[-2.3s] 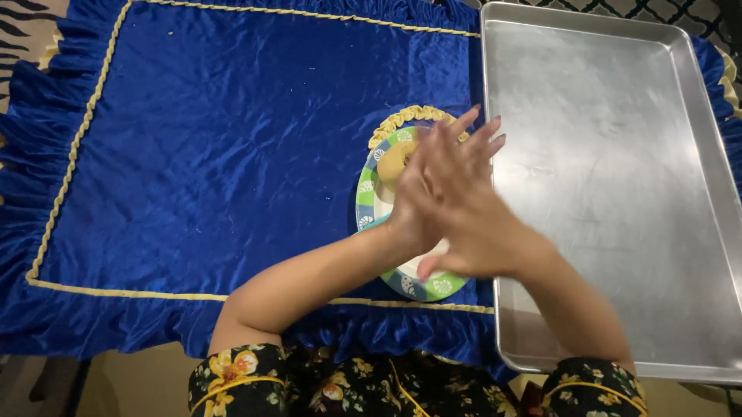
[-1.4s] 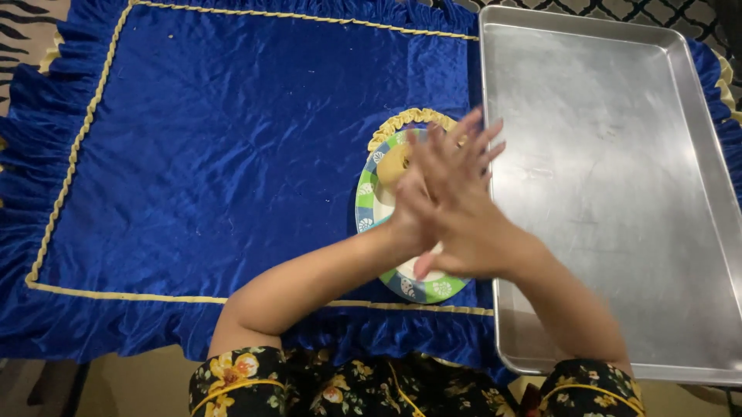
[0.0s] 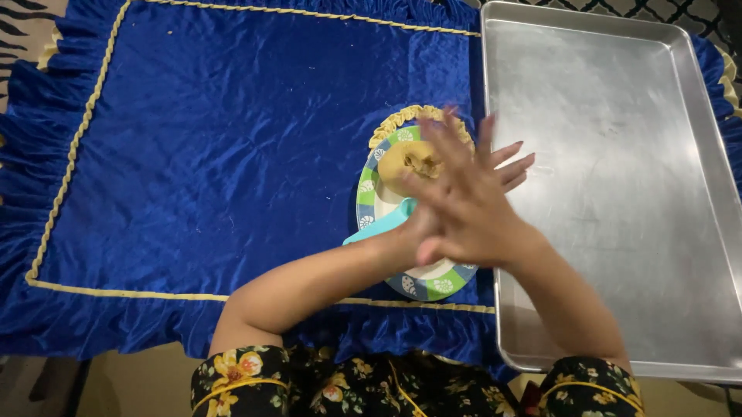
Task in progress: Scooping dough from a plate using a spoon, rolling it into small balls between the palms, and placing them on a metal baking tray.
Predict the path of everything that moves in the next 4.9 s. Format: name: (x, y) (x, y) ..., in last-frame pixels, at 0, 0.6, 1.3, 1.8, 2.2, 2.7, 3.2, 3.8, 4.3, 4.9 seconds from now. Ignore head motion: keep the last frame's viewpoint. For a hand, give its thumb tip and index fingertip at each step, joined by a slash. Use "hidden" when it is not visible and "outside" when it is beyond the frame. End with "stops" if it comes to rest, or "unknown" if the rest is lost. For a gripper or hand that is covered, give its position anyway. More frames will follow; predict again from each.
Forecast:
small rolled dough ball: hidden hidden hidden hidden hidden hidden (426, 165) (456, 173) (487, 181) (491, 187)
left hand: (419, 149)/(455, 131) (436, 154)/(501, 111) (458, 170)/(481, 141) (442, 141)/(492, 120) (441, 133)/(500, 117) (461, 145)/(500, 136) (413, 100)/(461, 87) (502, 195)/(528, 136) (505, 199)/(526, 145) (508, 206)/(526, 160)
right hand: (426, 269)/(386, 175) (404, 274)/(371, 187) (428, 235)/(413, 145) (429, 231)/(415, 142) (426, 229)/(418, 141) (433, 213)/(445, 129) (429, 192)/(428, 150) (477, 185)/(485, 163) (484, 184)/(506, 183) (493, 193)/(510, 194)

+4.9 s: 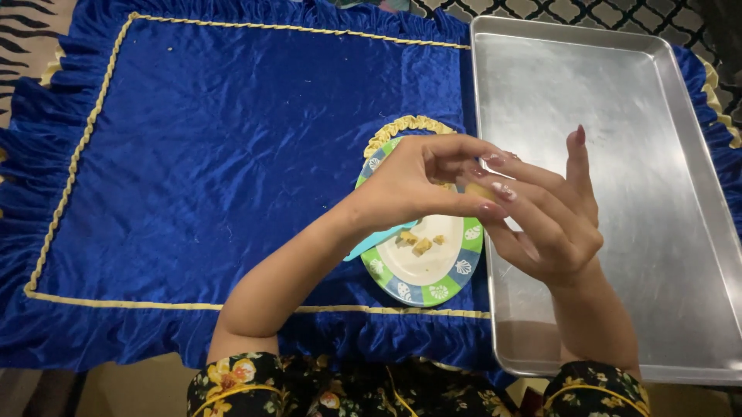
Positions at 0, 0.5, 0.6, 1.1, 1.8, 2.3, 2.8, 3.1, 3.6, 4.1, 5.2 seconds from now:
small rolled dough ball: (479, 191) (480, 196) (483, 201) (483, 207) (483, 199) (475, 196) hidden hidden hidden (479, 208) (496, 179)
left hand: (495, 209)/(511, 165) (494, 212)/(514, 177) (487, 207)/(521, 164) (486, 201)/(528, 162) (486, 202)/(519, 160) (487, 206)/(522, 153) (485, 195)/(515, 157) (486, 201)/(514, 158) (486, 198)/(510, 171) (487, 194)/(512, 155) (488, 163)/(521, 144)
right hand: (481, 197)/(496, 198) (475, 199)/(494, 192) (471, 197)/(504, 195) (463, 200)/(499, 199) (451, 204)/(497, 197) (460, 199)/(489, 199) (460, 199)/(484, 199) (463, 196)/(480, 203) (459, 197)/(486, 199) (457, 194)/(482, 196) (473, 182)/(516, 163)

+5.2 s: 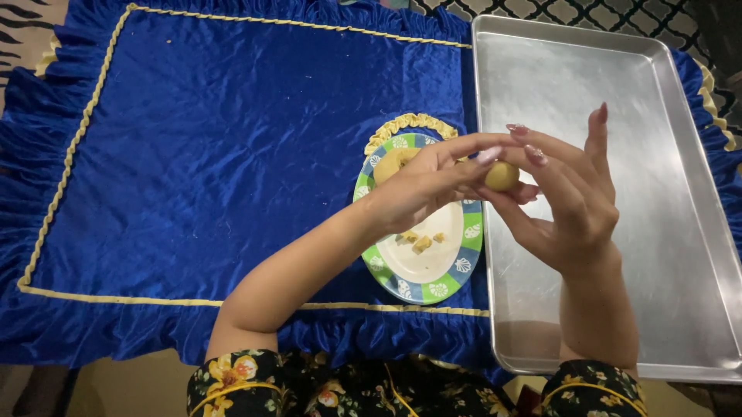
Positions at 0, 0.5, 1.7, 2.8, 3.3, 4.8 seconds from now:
small rolled dough ball: (501, 176) (503, 178) hidden (485, 192) (483, 185) (715, 144)
left hand: (494, 160)/(526, 142) (489, 167)/(522, 140) (495, 191)/(529, 155) (492, 200)/(529, 167) (487, 194)/(514, 168) (544, 239)/(550, 230)
right hand: (477, 180)/(523, 160) (483, 179)/(519, 162) (458, 223)/(488, 178) (462, 219)/(498, 180) (461, 217)/(485, 179) (694, 148)/(702, 144)

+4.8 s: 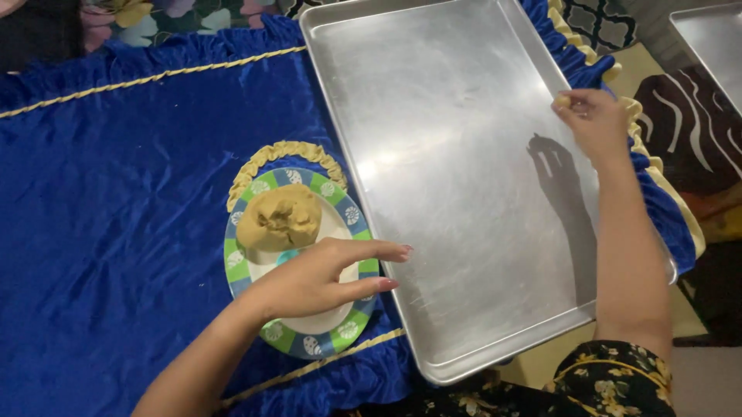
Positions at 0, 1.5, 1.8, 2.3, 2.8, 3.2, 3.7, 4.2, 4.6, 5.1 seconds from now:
small rolled dough ball: (562, 103) (548, 131) (547, 135) (534, 144) (514, 158) (490, 175) stops
turquoise measuring spoon: (285, 257) (285, 257) (285, 257) (285, 257) (285, 257) (288, 269) (265, 269) (260, 258) stops
left hand: (393, 284)/(409, 261) (378, 268)/(396, 254) (370, 266)/(391, 249) (369, 272)/(391, 253) (264, 271)/(265, 270) (266, 301)/(236, 297) (242, 288)/(226, 293) (232, 276)/(211, 276) (234, 279)/(219, 277) (231, 277)/(218, 274)
right hand: (555, 104)/(562, 97) (545, 133)/(553, 126) (561, 133)/(556, 117) (566, 156)/(547, 132) (483, 162)/(482, 138) (341, 266)/(319, 248) (299, 300)/(281, 279) (302, 247)/(280, 226) (295, 231)/(274, 218) (305, 212)/(290, 190)

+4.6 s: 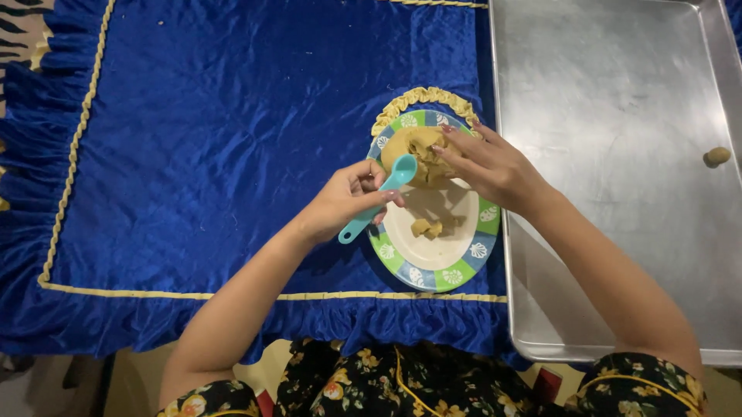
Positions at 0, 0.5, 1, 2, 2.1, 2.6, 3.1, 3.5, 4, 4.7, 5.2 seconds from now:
turquoise measuring spoon: (381, 196) (382, 196) (385, 198) (407, 203) (406, 204) (401, 198) (397, 193) (367, 170) (372, 177) stops
pinched lump of dough: hidden (467, 148) (482, 187) (446, 226) (439, 227) (441, 217) (462, 195) (465, 194) (484, 209) (468, 212) hidden
small torn piece of dough: hidden hidden hidden hidden hidden hidden (424, 212) (398, 198) stops
left hand: (395, 195)/(380, 190) (395, 192)/(381, 187) (400, 195)/(384, 189) (453, 248)/(403, 148) (450, 241)/(407, 150) (442, 230)/(405, 147) (427, 218)/(399, 141) (403, 188)/(381, 136) (400, 186)/(390, 156) (393, 183)/(390, 153) (393, 185)/(392, 156)
right hand: (445, 172)/(436, 153) (468, 154)/(462, 129) (486, 180)/(470, 171) (440, 229)/(440, 209) (434, 230)/(434, 213) (435, 220)/(428, 210) (454, 192)/(445, 190) (465, 189)/(449, 181) (465, 213)/(453, 200) (452, 212)/(447, 184) (426, 252)/(406, 232)

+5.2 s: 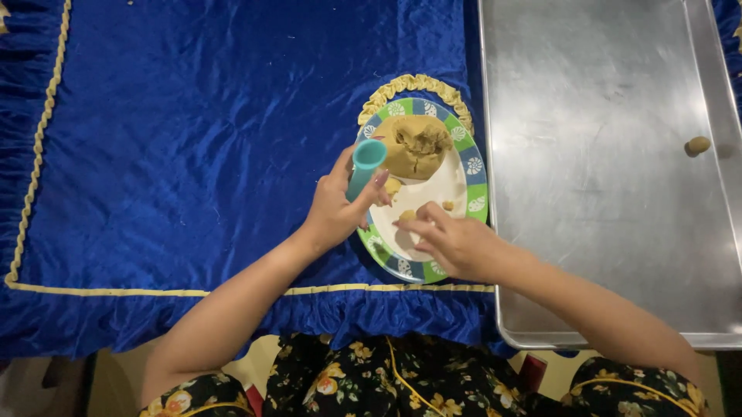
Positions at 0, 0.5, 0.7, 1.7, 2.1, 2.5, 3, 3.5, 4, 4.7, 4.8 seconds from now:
turquoise measuring spoon: (364, 167) (355, 160) (355, 162) (361, 166) (362, 163) (363, 165) (365, 167) (370, 170) (381, 188) (403, 207) (402, 208)
pinched lump of dough: hidden hidden hidden hidden (469, 181) (454, 203) (448, 184) (464, 174) (467, 176) (452, 199) (442, 199)
left hand: (384, 175)/(382, 144) (372, 170)/(369, 138) (371, 172)/(370, 142) (380, 173)/(382, 148) (379, 173)/(382, 145) (380, 177)/(381, 149) (384, 178)/(386, 156) (388, 183)/(390, 162) (400, 194)/(393, 180) (402, 221)/(421, 206) (403, 221)/(422, 207)
right hand: (417, 243)/(397, 223) (393, 204)/(390, 155) (393, 209)/(379, 166) (452, 176)/(435, 189) (457, 199)/(438, 176) (452, 212)/(455, 199) (453, 184)/(452, 179) (447, 190)/(444, 155) (459, 188)/(440, 155) (454, 206)/(432, 174) (443, 208)/(430, 184)

